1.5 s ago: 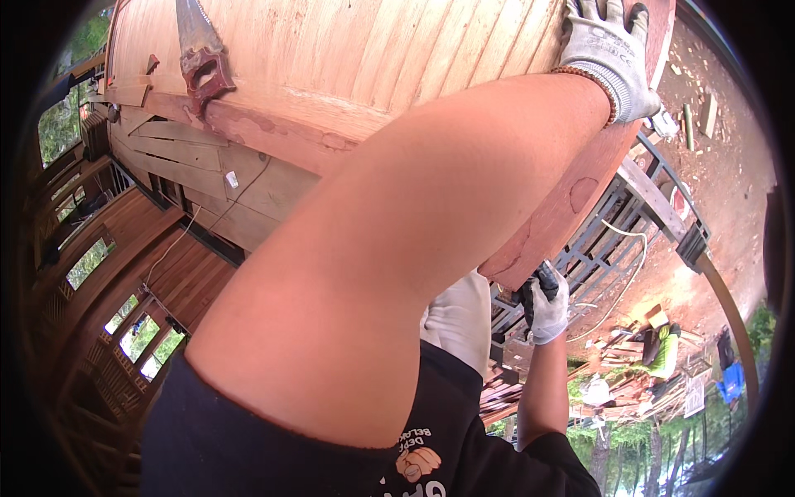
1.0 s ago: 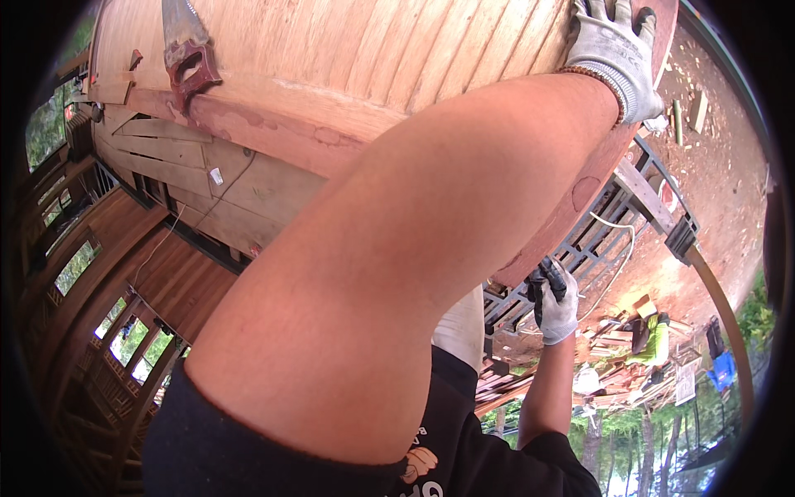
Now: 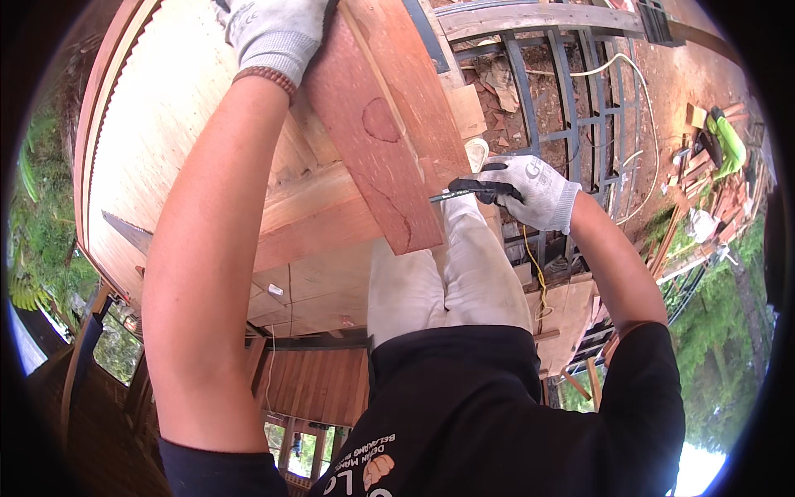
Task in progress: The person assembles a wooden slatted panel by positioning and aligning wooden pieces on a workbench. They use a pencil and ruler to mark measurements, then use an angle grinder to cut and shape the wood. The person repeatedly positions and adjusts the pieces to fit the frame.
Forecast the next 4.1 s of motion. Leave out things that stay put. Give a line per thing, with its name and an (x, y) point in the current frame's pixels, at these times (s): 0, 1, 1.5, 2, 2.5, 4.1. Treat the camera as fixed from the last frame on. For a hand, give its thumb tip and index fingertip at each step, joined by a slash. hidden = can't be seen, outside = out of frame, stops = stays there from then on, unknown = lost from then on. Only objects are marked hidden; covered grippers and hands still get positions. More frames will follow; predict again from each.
long reddish wooden plank: (342, 93) (276, 84) (273, 86) (300, 79) (321, 74) hidden
green pencil: (457, 193) (454, 195) (437, 211) (419, 200) (549, 202) (496, 222)
right hand: (496, 196)/(476, 189) (498, 197)/(483, 186) (482, 218)/(467, 210) (436, 211)/(416, 199) (557, 228)/(553, 213) (531, 199)/(515, 180)

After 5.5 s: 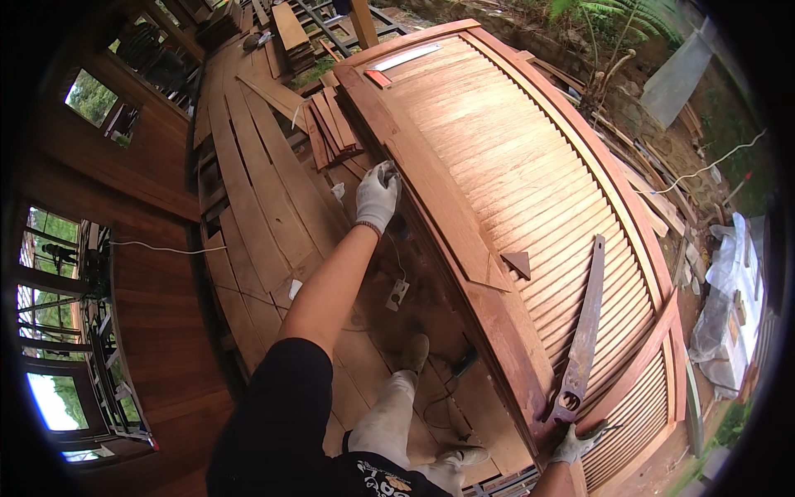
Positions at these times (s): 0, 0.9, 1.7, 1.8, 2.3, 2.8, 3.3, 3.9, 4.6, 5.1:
long reddish wooden plank: (634, 369) (632, 381) (623, 399) (623, 399) (614, 409) (589, 448) stops
green pencil: (605, 430) (592, 453) (572, 460) (534, 453) (518, 487) hidden hidden hidden hidden hidden
steel try square with orange handle: (395, 61) (413, 62) (572, 373) (570, 429) (562, 487) (539, 468) (563, 469) stops
left hand: (392, 177)/(387, 164) (386, 78)/(369, 72) (492, 399)/(504, 370) (508, 425)/(491, 421) (568, 423)/(598, 431) (565, 453)/(594, 454) (531, 474)/(563, 467) stops
right hand: (572, 427)/(605, 422) (556, 457)/(581, 453) (540, 458)/(565, 456) (498, 469)/(523, 459) outside/(499, 494) (479, 496)/(481, 487) (508, 490)/(505, 481) stops

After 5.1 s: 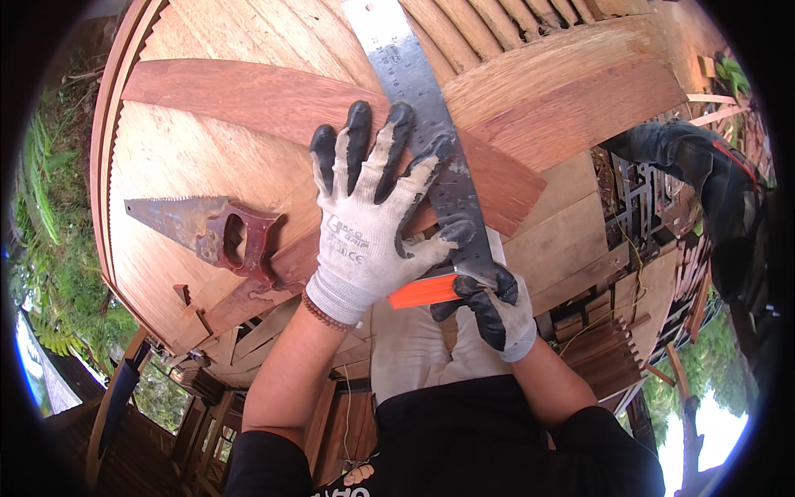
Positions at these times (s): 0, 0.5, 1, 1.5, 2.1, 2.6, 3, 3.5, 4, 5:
long reddish wooden plank: (333, 111) (309, 107) (298, 107) (298, 107) (301, 106) (282, 94) (274, 80) (259, 96) (192, 308) (149, 282)
green pencil: hidden (569, 256) (500, 173) (488, 163) (517, 280) hidden hidden hidden hidden hidden
steel try square with orange handle: (439, 139) (433, 138) (439, 137) (441, 138) (438, 140) (448, 140) outside outside outside outside
left hand: (436, 235)/(440, 146) (441, 238)/(436, 156) (446, 232)/(443, 155) (442, 234)/(440, 154) (446, 235)/(439, 154) (435, 207)/(418, 133) (310, 91)/(266, 118) (307, 123)/(314, 121) (288, 332)/(281, 313) (274, 362)/(272, 355)
right hand: (460, 290)/(447, 273) (561, 310)/(555, 277) (540, 243)/(534, 190) (523, 243)/(516, 196) (547, 327)/(535, 295) (489, 276)/(479, 265) (639, 99)/(621, 88) outside (368, 353)/(307, 318) (191, 299)/(169, 277)

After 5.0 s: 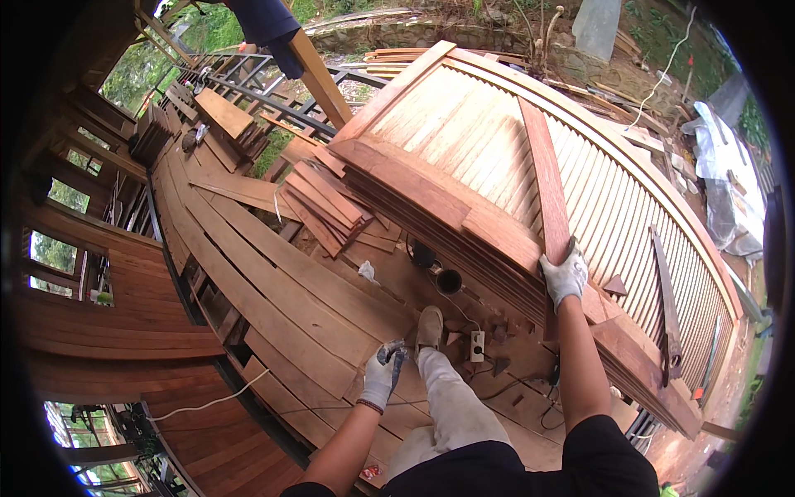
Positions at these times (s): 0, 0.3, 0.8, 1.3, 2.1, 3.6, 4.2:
long reddish wooden plank: (550, 186) (558, 184) (559, 178) (561, 181) (557, 178) (554, 170) (555, 187)
reddish wooden plank with mitred end: (391, 93) (391, 93) (411, 79) (429, 116) (401, 111) (492, 260) (471, 253)
left hand: (398, 350)/(399, 342) (369, 161)/(353, 148) (374, 128)/(357, 111) (390, 123)/(386, 125) (395, 143)/(405, 147) (380, 330)/(395, 341) (374, 328)/(384, 329)
right hand: (544, 258)/(577, 237) (551, 285)/(584, 254) (548, 290)/(582, 256) (548, 290)/(584, 259) (547, 289)/(583, 258) (548, 285)/(582, 252) (538, 266)/(575, 250)

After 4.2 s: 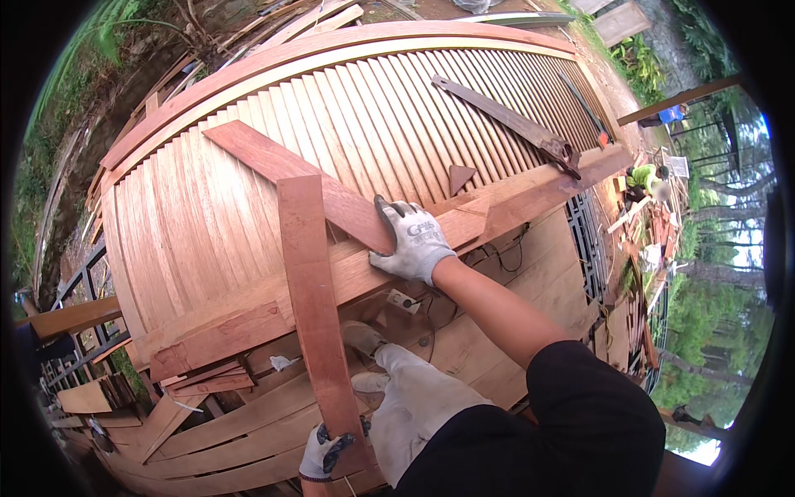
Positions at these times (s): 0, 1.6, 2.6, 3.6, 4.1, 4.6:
long reddish wooden plank: (304, 178) (335, 209) stops
green pencil: hidden (606, 139) (609, 433) outside outside hidden
reddish wooden plank with mitred end: (317, 317) (252, 314) stops
left hand: (350, 438)/(351, 420) (374, 417)/(356, 418) (623, 432)/(606, 431) outside outside outside
right hand: (374, 256)/(385, 197) (608, 154)/(610, 148) (621, 407)/(612, 412) (506, 474)/(491, 473) outside (284, 459)/(287, 459)

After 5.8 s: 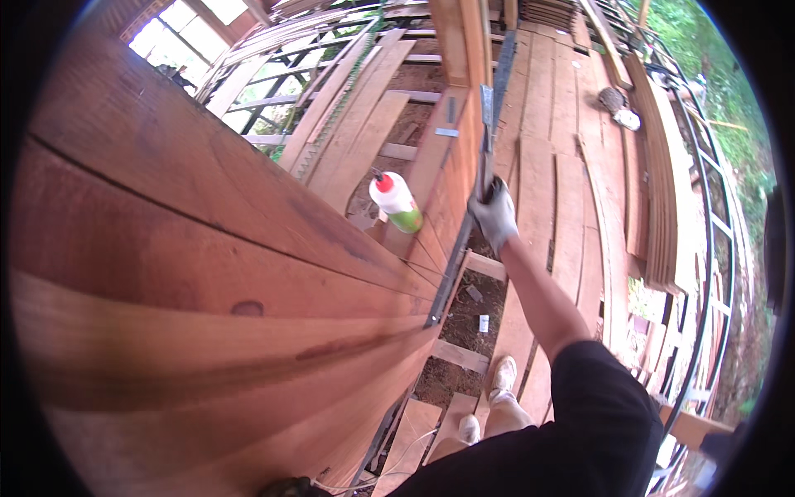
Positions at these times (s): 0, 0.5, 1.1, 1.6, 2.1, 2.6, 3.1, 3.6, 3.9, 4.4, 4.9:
wide steel chisel: (486, 155) outside outside hidden outside outside outside outside stops
left hand: (301, 470)/(278, 455) (462, 472)/(493, 454) unknown
right hand: (471, 201)/(492, 178) outside unknown

